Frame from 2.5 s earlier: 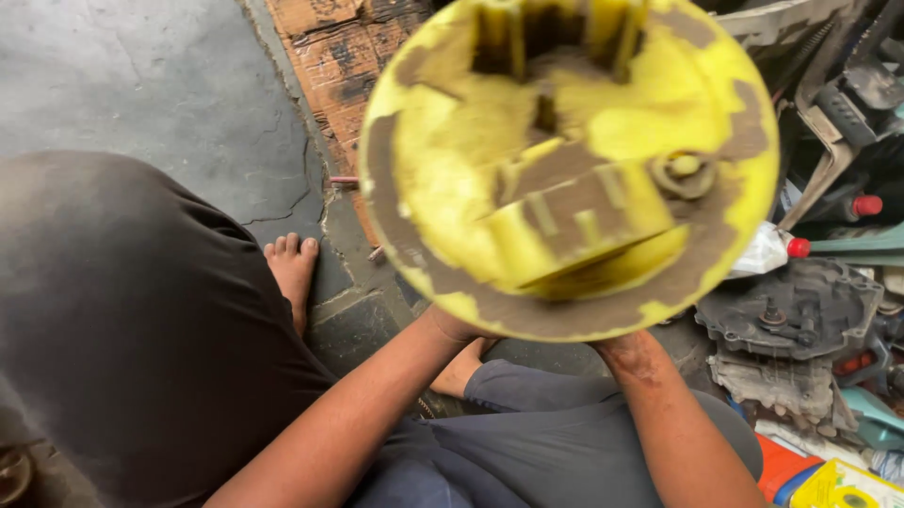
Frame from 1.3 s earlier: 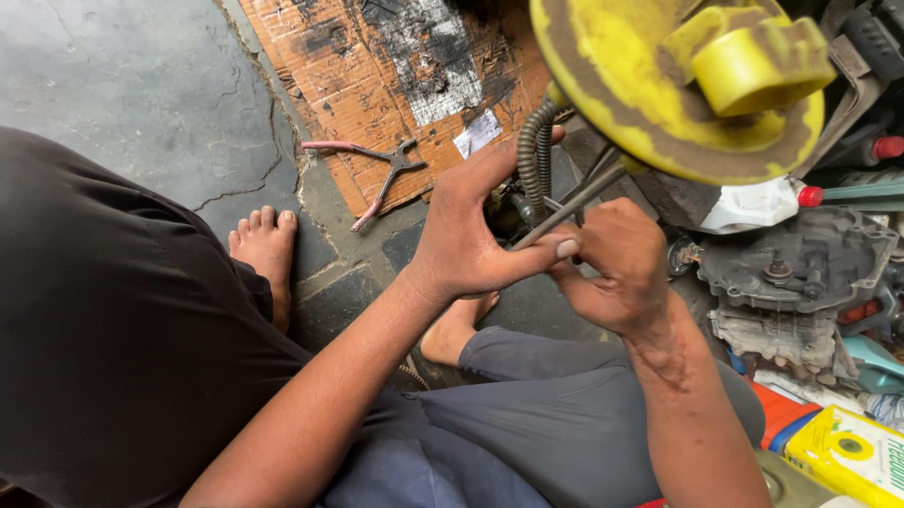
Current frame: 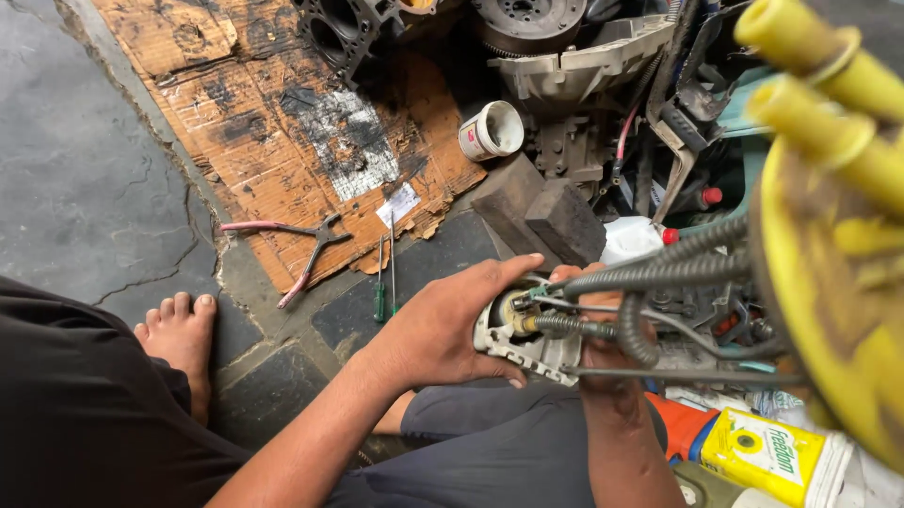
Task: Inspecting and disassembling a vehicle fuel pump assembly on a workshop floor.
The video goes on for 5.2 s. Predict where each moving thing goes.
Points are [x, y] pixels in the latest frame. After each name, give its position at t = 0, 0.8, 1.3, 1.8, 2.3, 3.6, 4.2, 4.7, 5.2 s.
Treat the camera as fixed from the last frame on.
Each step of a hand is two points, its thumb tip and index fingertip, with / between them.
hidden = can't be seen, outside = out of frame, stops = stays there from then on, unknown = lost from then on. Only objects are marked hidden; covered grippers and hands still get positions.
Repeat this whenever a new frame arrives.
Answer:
fuel pump assembly with yellow flange and white housing: [678, 296] [707, 279] [599, 222] [713, 298] [693, 308] [620, 249] [614, 272] [647, 302] [656, 322]
left hand: [525, 395]/[538, 253] [535, 391]/[549, 263] [506, 395]/[514, 271] [522, 412]/[545, 283] [514, 401]/[526, 277] [502, 382]/[501, 274] [498, 379]/[502, 289] [508, 385]/[519, 292] [503, 369]/[515, 287]
right hand: [585, 346]/[591, 330] [595, 311]/[597, 312] [538, 332]/[546, 305] [564, 346]/[572, 320] [538, 334]/[548, 334] [502, 315]/[517, 305] [509, 304]/[519, 316] [527, 309]/[549, 320] [562, 313]/[560, 321]

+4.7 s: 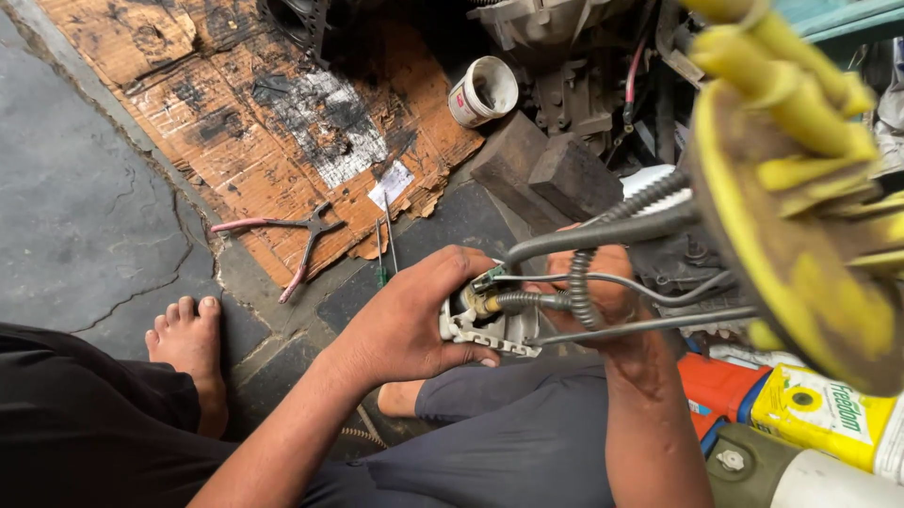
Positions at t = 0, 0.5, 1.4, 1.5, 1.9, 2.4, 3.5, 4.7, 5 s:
fuel pump assembly with yellow flange and white housing: [643, 268] [655, 290] [626, 290] [608, 270] [627, 273] [593, 248] [517, 168] [223, 118] [291, 127]
left hand: [499, 370]/[500, 271] [494, 353]/[495, 267] [483, 326]/[478, 250] [481, 330]/[472, 246] [473, 322]/[472, 248] [480, 349]/[475, 249] [475, 320]/[451, 226] [273, 168]/[290, 166] [316, 193]/[337, 182]
right hand: [514, 288]/[541, 297] [550, 289]/[555, 297] [542, 298]/[545, 287] [558, 292]/[546, 279] [547, 276]/[523, 248] [509, 268]/[516, 260] [538, 251]/[521, 220] [371, 298]/[379, 274] [381, 261]/[390, 239]

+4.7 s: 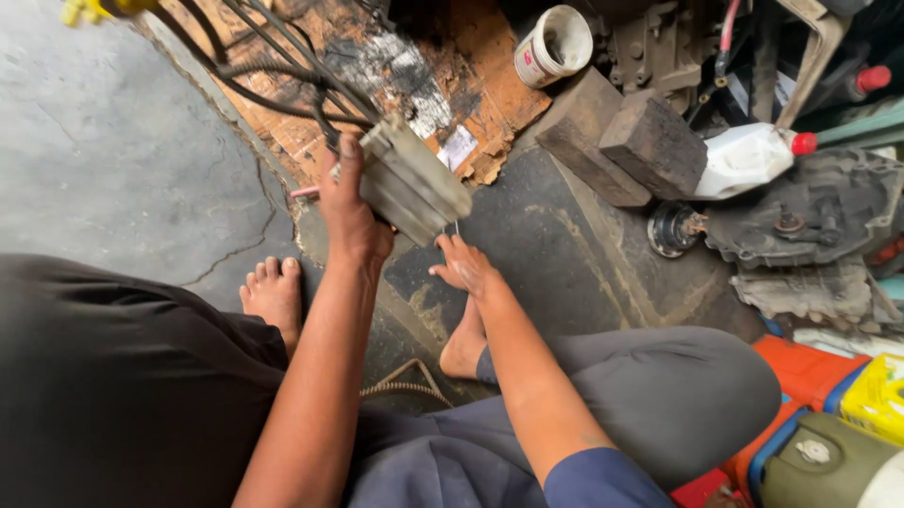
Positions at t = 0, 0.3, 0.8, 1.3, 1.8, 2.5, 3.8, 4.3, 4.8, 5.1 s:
fuel pump assembly with yellow flange and white housing: [304, 99] [365, 104] [375, 108] [417, 119] [446, 117] [431, 114] [414, 166] stops
green-handled flat screwdriver: hidden hidden [574, 145] [481, 167] [492, 163] [489, 155] [812, 87] [776, 288] [755, 406] [746, 455]
left hand: [345, 143]/[360, 141] [383, 165]/[402, 156] [376, 188]/[406, 144] [424, 155]/[427, 148] [460, 147]/[453, 147] [444, 129]/[439, 137] [382, 427]/[325, 381] [299, 462]/[302, 458] [611, 498]/[614, 452] [643, 462]/[644, 435]
right hand: [432, 271]/[440, 249] [442, 236]/[451, 215] [583, 169]/[583, 134] [484, 183]/[483, 157] [485, 176]/[492, 155] [479, 164]/[485, 138] outside/[846, 27] unknown

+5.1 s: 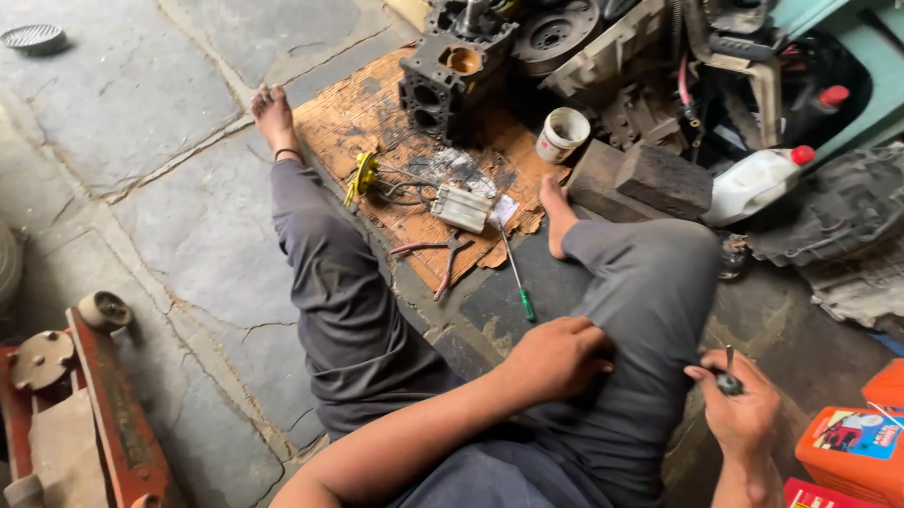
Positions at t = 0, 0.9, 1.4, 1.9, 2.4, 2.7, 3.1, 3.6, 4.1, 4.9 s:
fuel pump assembly with yellow flange and white housing: [417, 193] [417, 193] [417, 193] [405, 188] [404, 178] [405, 156] [420, 144] [448, 138] [462, 143] [511, 156]
green-handled flat screwdriver: [729, 375] [777, 427] [701, 236] [581, 276] [594, 269] [594, 265] [570, 226] [567, 204] [571, 203] [576, 206]
left hand: [609, 370]/[606, 349] [632, 349]/[628, 332] [443, 237]/[437, 244] [450, 206]/[430, 239] [452, 225]/[442, 218] [460, 210]/[466, 200] [474, 176]/[502, 171] [495, 159]/[521, 155] [507, 161]/[526, 159] [562, 180]/[548, 196]
right hand: [693, 369]/[710, 367] [748, 415]/[761, 408] [686, 247]/[693, 238] [602, 273]/[589, 264] [606, 270]/[602, 261] [607, 268]/[603, 258] [581, 238]/[579, 215] [576, 215]/[575, 195] [586, 211]/[577, 193] [597, 202]/[577, 197]

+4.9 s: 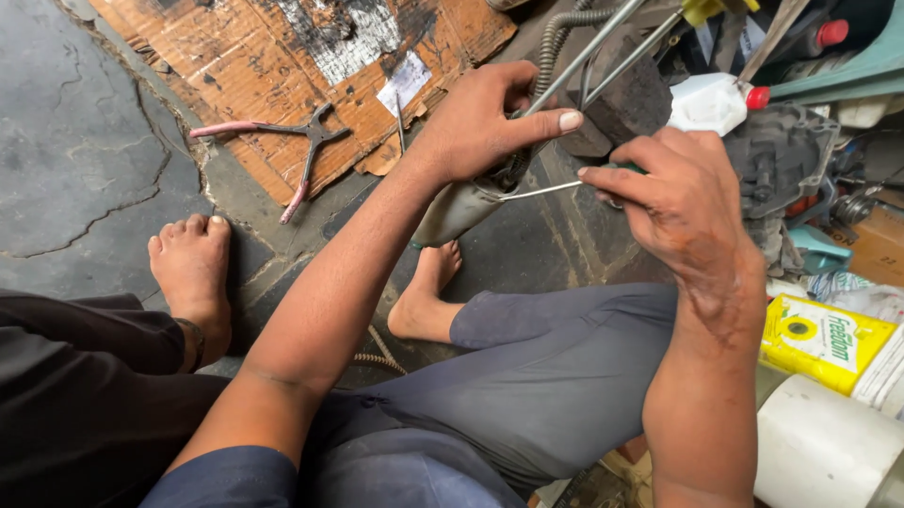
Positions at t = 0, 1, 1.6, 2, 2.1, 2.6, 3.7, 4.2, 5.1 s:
fuel pump assembly with yellow flange and white housing: [544, 106] [471, 82] [477, 84] [367, 55] [350, 59] [338, 67] hidden [423, 92] [423, 92]
green-handled flat screwdriver: [576, 183] [622, 163] [610, 179] [515, 196] [508, 197] [420, 170] hidden [419, 122] [426, 96]
left hand: [574, 125]/[522, 118] [468, 43]/[511, 43] [449, 18]/[520, 55] [348, 7]/[379, 24] [333, 20]/[358, 35] [335, 44]/[358, 72] unknown
right hand: [611, 189]/[588, 176] [637, 188]/[648, 160] [607, 211]/[625, 179] [541, 225]/[531, 194] [533, 226]/[522, 195] [450, 195]/[432, 166] [418, 165]/[409, 138] [435, 161]/[423, 121] [445, 142]/[431, 99]

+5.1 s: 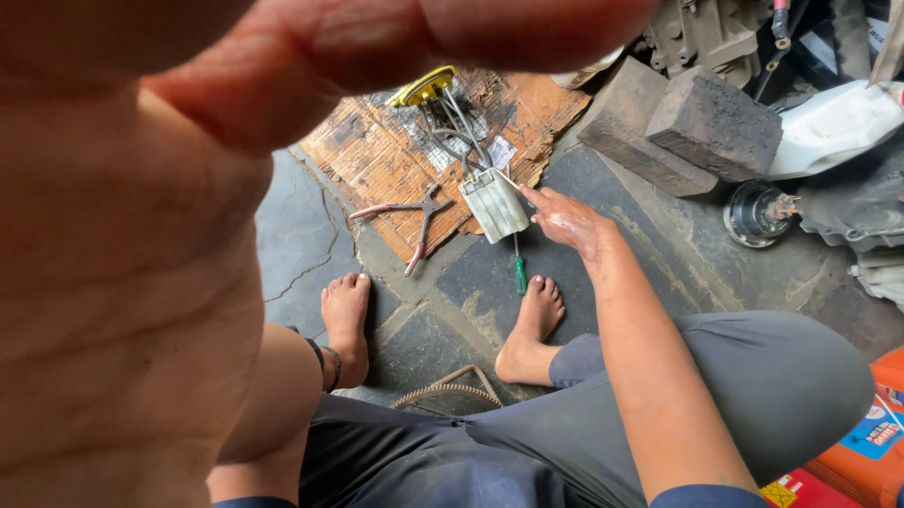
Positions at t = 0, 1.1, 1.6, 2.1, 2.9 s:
green-handled flat screwdriver: [517, 186] [510, 220] [517, 216] [541, 212] [577, 259]
left hand: [318, 247]/[326, 232] [351, 332]/[381, 300] outside [530, 195]/[528, 127] [344, 308]/[365, 282]
right hand: [538, 219]/[523, 188] [531, 250]/[518, 219] [533, 248]/[519, 212] [556, 232]/[547, 194] [632, 274]/[585, 248]

